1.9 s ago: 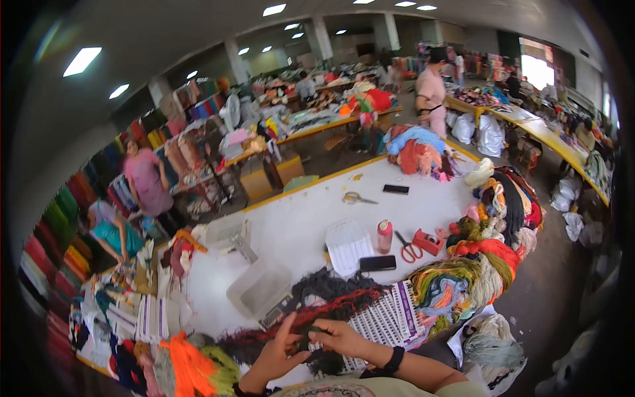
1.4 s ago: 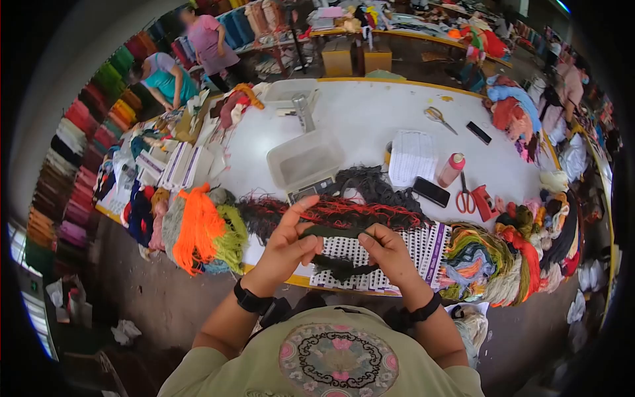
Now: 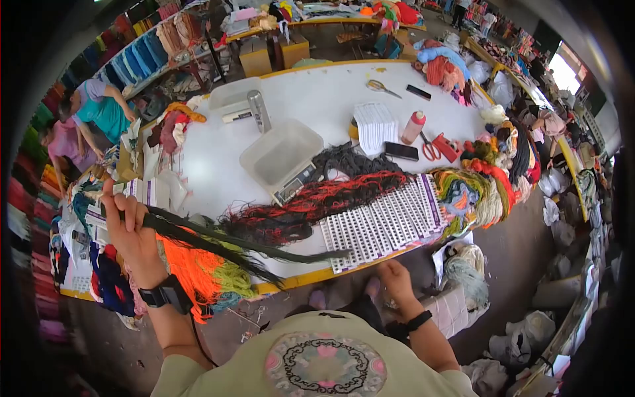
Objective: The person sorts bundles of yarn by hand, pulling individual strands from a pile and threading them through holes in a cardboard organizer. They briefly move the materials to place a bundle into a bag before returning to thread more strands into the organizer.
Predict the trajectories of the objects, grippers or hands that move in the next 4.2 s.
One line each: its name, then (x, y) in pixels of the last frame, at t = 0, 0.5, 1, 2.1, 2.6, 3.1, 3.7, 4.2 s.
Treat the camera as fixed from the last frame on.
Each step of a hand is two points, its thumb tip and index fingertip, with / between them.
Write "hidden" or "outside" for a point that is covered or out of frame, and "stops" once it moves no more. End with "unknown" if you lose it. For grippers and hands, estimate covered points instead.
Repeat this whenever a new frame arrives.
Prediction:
dark green yarn bundle: (198, 236) (265, 231) (297, 219) (312, 215) (305, 217) (306, 221) (307, 221) (302, 230)
left hand: (105, 198)/(114, 178) (292, 225)/(292, 216) (328, 220)/(323, 210) (331, 225)/(333, 214) (331, 224)/(332, 215) (332, 229)/(334, 216) (334, 226)/(333, 213) (338, 227)/(335, 215)
right hand: (383, 267)/(381, 268) (377, 335)/(381, 334) (410, 330)/(411, 331) (420, 303)/(418, 296) (413, 284)/(412, 277) (412, 273)/(411, 267) (409, 258)/(407, 252) (416, 250)/(414, 244)

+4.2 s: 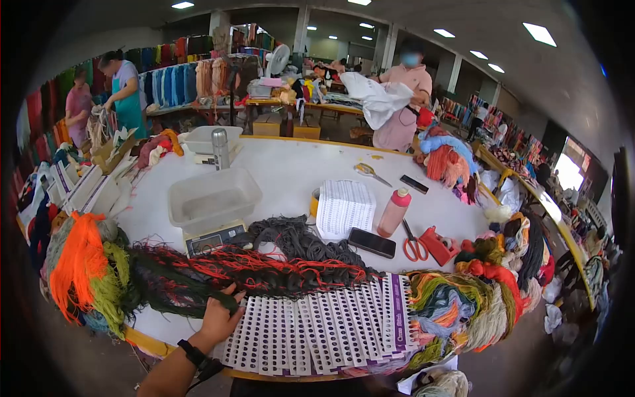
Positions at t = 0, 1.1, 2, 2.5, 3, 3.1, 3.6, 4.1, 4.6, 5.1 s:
dark green yarn bundle: (189, 290) (199, 291) (199, 291) (203, 293) (199, 289) (201, 290) (195, 288) stops
right hand: (369, 376)/(367, 368) (419, 266)/(418, 265) (420, 266)/(419, 266) (423, 266)/(421, 267) stops

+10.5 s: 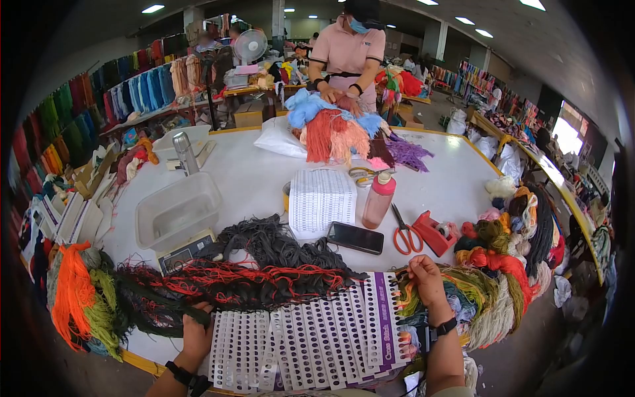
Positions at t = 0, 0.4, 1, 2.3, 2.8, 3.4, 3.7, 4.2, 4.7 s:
dark green yarn bundle: (167, 311) hidden hidden (167, 310) (167, 310) (166, 312) (161, 311) (140, 311) (128, 319)

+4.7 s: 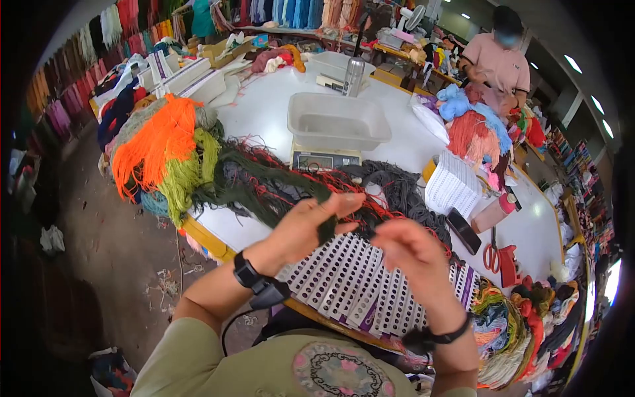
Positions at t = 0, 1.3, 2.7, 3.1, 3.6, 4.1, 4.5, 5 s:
dark green yarn bundle: (273, 189) (252, 200) (252, 196) (249, 203) (224, 178) (248, 182) (247, 184) (261, 192)
left hand: (333, 194)/(358, 198) (324, 224)/(328, 228) (305, 206)/(306, 207) (322, 223)/(318, 230) (195, 123)/(201, 131) (304, 172)/(329, 175) (302, 168)/(328, 178) (264, 155)/(280, 164)
right hand: (384, 247)/(381, 232) (467, 220)/(463, 221) (327, 218)/(330, 219) (318, 214)/(322, 208) (316, 234)/(323, 227) (317, 199)/(316, 197) (324, 207)/(326, 206) (411, 195)/(407, 194)

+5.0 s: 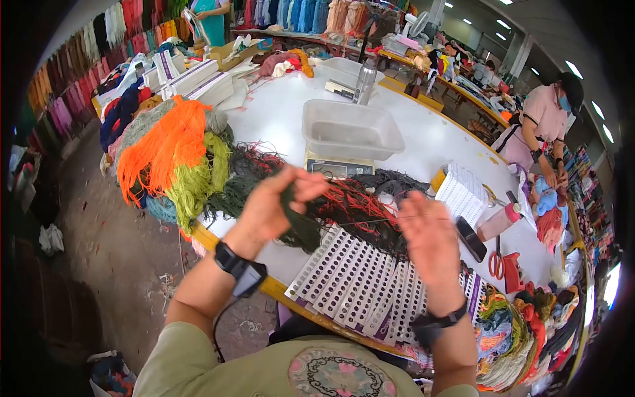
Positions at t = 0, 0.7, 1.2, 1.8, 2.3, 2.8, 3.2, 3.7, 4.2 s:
dark green yarn bundle: (283, 203) (266, 210) (273, 208) (283, 211) (255, 194) (292, 207) (286, 209) stops
left hand: (286, 165)/(303, 175) (338, 236)/(332, 237) (345, 232)/(341, 237) (351, 236)/(359, 231) (230, 144)/(227, 157) (352, 206)/(363, 204) (358, 201)/(374, 208) (358, 199)/(376, 203) (352, 196)/(374, 199)
right hand: (434, 209)/(430, 208) (349, 228)/(350, 229) (352, 228)/(354, 227) (347, 228)/(350, 223) (341, 245)/(345, 236) (337, 224)/(334, 224) (365, 224)/(360, 222) (368, 221)/(365, 223) (377, 222)/(374, 223)

